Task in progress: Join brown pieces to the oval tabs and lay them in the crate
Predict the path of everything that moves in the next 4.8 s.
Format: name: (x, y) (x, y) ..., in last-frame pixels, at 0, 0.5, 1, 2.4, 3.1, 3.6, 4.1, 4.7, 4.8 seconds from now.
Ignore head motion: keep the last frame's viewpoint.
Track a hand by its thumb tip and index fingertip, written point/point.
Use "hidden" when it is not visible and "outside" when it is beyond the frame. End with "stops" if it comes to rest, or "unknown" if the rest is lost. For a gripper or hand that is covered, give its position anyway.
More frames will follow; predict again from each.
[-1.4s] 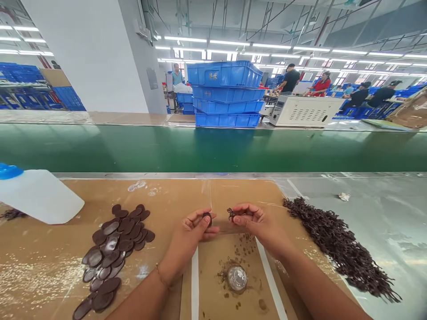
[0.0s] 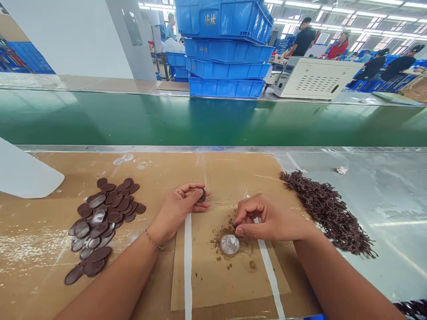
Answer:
brown oval tab: (202, 196) (202, 195) (202, 195) (206, 190) (217, 203) stops
small brown branched piece: (236, 228) (235, 234) (235, 233) (237, 202) (227, 199) (222, 203) (220, 205) stops
left hand: (203, 189)/(204, 187) (204, 189)/(204, 187) (205, 189)/(205, 187) (209, 197)/(207, 181) (222, 214)/(221, 195) (221, 215)/(221, 197) stops
right hand: (235, 234)/(239, 232) (236, 240)/(237, 238) (238, 239)/(236, 236) (239, 202)/(239, 201) (231, 199)/(229, 197) (226, 204)/(225, 203) (224, 209)/(222, 209) (219, 206)/(220, 211) (219, 206)/(220, 211)

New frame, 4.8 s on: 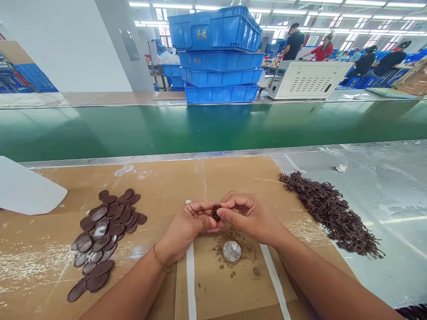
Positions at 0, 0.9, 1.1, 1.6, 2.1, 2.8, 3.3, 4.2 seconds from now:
brown oval tab: (216, 213) (211, 218) (212, 217) (215, 216) (211, 220) stops
left hand: (220, 221)/(219, 207) (219, 216)/(209, 213) (218, 215)/(211, 211) (220, 222)/(216, 208) (220, 220)/(208, 214) (220, 220)/(208, 213) (221, 223)/(209, 213) (218, 219)/(210, 208)
right hand: (218, 213)/(219, 218) (217, 217)/(224, 222) (217, 218)/(222, 222) (218, 216)/(225, 221) (216, 220)/(223, 224) (215, 220)/(223, 228) (215, 219)/(223, 226) (213, 220)/(219, 227)

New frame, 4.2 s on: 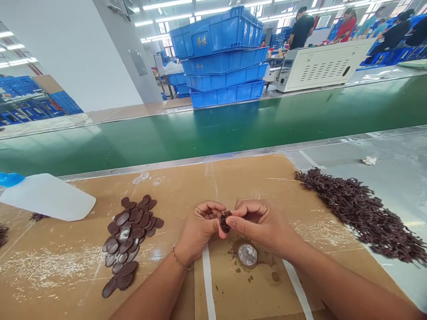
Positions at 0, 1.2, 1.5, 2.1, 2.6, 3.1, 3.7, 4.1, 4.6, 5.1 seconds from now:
brown oval tab: (224, 223) (243, 198) (233, 212) (229, 213) (213, 199) (213, 199) (213, 199) (214, 201) (228, 213) (229, 215)
small brown branched piece: (227, 219) (251, 193) (240, 205) (241, 203) (251, 243) (250, 243) (249, 239) (247, 243) (243, 206) (239, 209)
left hand: (231, 222)/(222, 211) (198, 198)/(192, 189) (229, 216)/(225, 201) (232, 221)/(230, 202) (218, 205)/(215, 189) (219, 205)/(214, 188) (218, 205)/(214, 189) (219, 207)/(214, 193) (231, 223)/(229, 203) (234, 226)/(230, 205)
right hand: (225, 224)/(231, 231) (253, 192)/(254, 195) (242, 207)/(244, 209) (245, 203)/(245, 201) (254, 248)/(257, 247) (254, 251)/(255, 251) (249, 244)/(251, 243) (247, 249)/(250, 247) (247, 203)/(246, 203) (242, 207)/(242, 207)

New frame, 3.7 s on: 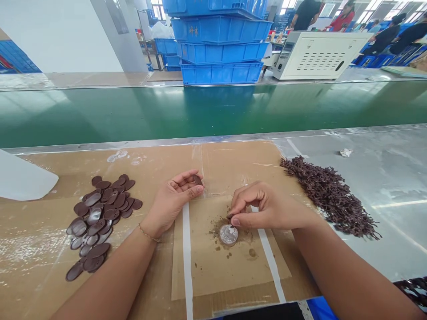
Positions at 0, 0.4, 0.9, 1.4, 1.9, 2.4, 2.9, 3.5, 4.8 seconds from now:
brown oval tab: (197, 180) (198, 182) (212, 194) (213, 197) (214, 197) (212, 198) (209, 201) (206, 211) (204, 210)
small brown branched piece: (231, 220) (229, 223) (228, 187) (224, 189) (221, 192) (219, 195) (214, 198) (207, 206) (206, 205)
left hand: (203, 187)/(199, 171) (203, 189)/(198, 175) (215, 204)/(214, 184) (217, 206)/(214, 186) (217, 207)/(215, 187) (215, 206)/(213, 188) (214, 208)/(209, 193) (214, 211)/(201, 201) (215, 210)/(201, 200)
right hand: (231, 225)/(232, 224) (228, 229)/(231, 227) (233, 183)/(232, 184) (227, 187)/(227, 188) (221, 197)/(223, 192) (221, 199)/(225, 201) (216, 203)/(221, 209) (208, 211)/(224, 217) (207, 205)/(223, 215)

